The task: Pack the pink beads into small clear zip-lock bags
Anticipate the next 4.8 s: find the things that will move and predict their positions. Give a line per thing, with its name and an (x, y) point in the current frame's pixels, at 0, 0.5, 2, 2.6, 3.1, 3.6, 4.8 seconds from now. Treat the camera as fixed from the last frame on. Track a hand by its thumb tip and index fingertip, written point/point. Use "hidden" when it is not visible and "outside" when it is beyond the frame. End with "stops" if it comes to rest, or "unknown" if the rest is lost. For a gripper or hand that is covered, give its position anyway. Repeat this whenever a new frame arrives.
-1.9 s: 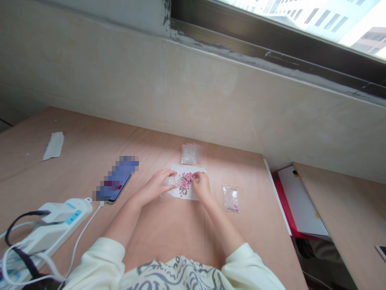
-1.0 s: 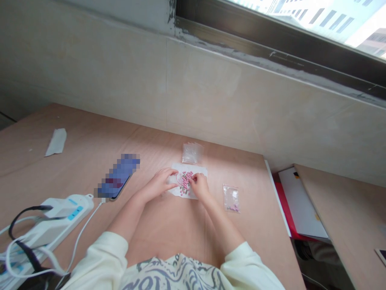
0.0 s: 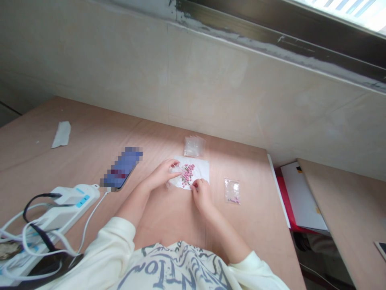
small clear zip-lock bag: (177, 171) (178, 173) (178, 173) (177, 172) (178, 171) (178, 172) (179, 180)
left hand: (182, 172)/(181, 164) (184, 178)/(185, 169) (183, 176)/(184, 169) (183, 176)/(184, 167) (183, 174)/(183, 165) (183, 173)/(183, 165) (188, 177)/(187, 169)
right hand: (195, 186)/(192, 187) (192, 175)/(192, 175) (190, 166)/(190, 164) (194, 168)/(193, 169) (196, 169)/(196, 168) (196, 172)/(195, 173) (187, 169)/(186, 174)

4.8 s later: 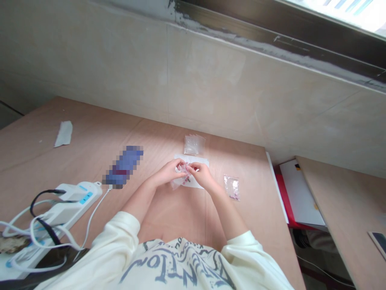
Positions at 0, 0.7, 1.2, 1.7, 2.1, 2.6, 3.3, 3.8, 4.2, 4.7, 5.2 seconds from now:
small clear zip-lock bag: (179, 176) (187, 173) (188, 173) (188, 174) (188, 173) (231, 187) (229, 180) (234, 171) (229, 174) stops
left hand: (188, 173)/(187, 166) (186, 167)/(185, 169) (188, 166)/(186, 169) (191, 167)/(190, 172) (190, 165)/(189, 169) (181, 163)/(182, 165) (177, 161)/(178, 164) (177, 161)/(177, 163) (177, 161)/(178, 164) stops
right hand: (186, 166)/(185, 171) (197, 170)/(198, 172) (196, 169)/(196, 171) (193, 169)/(194, 170) (195, 168)/(194, 169) (236, 178)/(236, 180) (235, 173)/(236, 173) (245, 165)/(244, 165) (236, 165)/(235, 166) (195, 154)/(191, 145) (206, 150)/(202, 149)

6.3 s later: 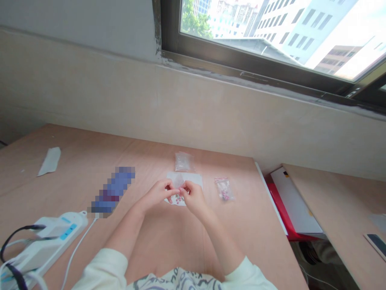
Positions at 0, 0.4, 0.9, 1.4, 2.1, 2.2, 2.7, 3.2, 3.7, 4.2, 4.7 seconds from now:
small clear zip-lock bag: (177, 183) (176, 185) (174, 186) (169, 188) stops
left hand: (179, 191)/(173, 194) (174, 186)/(180, 178) (178, 194)/(180, 178) (175, 196)/(173, 181) stops
right hand: (182, 190)/(181, 193) (182, 189)/(184, 192) (187, 184)/(188, 186) (189, 191)/(186, 191) (189, 187)/(186, 188) (189, 187)/(186, 187) (183, 186)/(181, 185) (189, 182)/(185, 183) stops

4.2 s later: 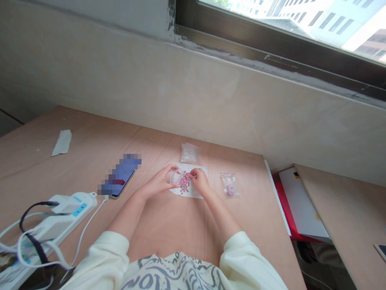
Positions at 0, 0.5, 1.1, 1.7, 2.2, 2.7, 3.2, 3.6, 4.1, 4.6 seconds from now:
right hand: (190, 175)/(190, 175) (191, 176)/(192, 176) (186, 173)/(185, 173) (191, 176)/(189, 176) (189, 173)/(188, 173) (186, 170)/(185, 170) (188, 175)/(188, 177) (188, 174)/(188, 178) (185, 172)/(184, 175) (190, 183)/(191, 183)

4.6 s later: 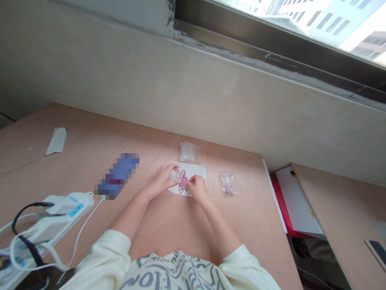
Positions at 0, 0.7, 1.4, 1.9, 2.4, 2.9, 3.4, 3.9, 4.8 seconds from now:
small clear zip-lock bag: (174, 176) (179, 178) (182, 179) (183, 181) (183, 182) (182, 182) (176, 178) (174, 180) (179, 182)
left hand: (180, 182)/(180, 168) (183, 185)/(183, 170) (176, 179)/(176, 176) (179, 177)/(182, 178) (183, 181)/(183, 178) (181, 180)/(181, 178) (168, 176)/(170, 174) (169, 177)/(171, 176) (177, 177)/(179, 175)
right hand: (189, 182)/(190, 182) (186, 179)/(185, 176) (193, 177)/(190, 172) (190, 181)/(186, 177) (185, 184)/(184, 180) (185, 181)/(184, 181) (193, 182)/(192, 180) (191, 186)/(189, 186) (189, 178)/(186, 178)

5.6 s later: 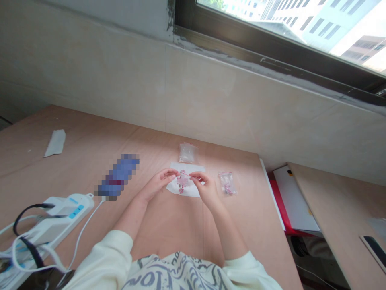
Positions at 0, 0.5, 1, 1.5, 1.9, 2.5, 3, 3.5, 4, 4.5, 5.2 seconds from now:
small clear zip-lock bag: (183, 180) (184, 182) (186, 185) (186, 185) (189, 185) (188, 185) (226, 182) (227, 178) (227, 182) stops
small clear zip-lock bag: hidden hidden hidden hidden hidden hidden hidden hidden (188, 153) (194, 175) (186, 182)
left hand: (176, 177)/(179, 173) (181, 177)/(181, 177) (184, 180)/(186, 181) (187, 179)/(188, 185) (186, 178)/(186, 182) (185, 177)/(184, 181) (175, 173)/(174, 175) (169, 179)/(169, 181) (168, 180)/(170, 182) (183, 176)/(185, 173) (188, 184)/(183, 184)
right hand: (193, 178)/(189, 177) (194, 179)/(194, 182) (192, 179)/(192, 182) (188, 179)/(189, 181) (193, 178)/(193, 181) (193, 179)/(192, 181) (228, 179)/(227, 180) (229, 175)/(233, 172) (196, 164)/(190, 160) (205, 177)/(204, 174) (187, 180)/(188, 184)

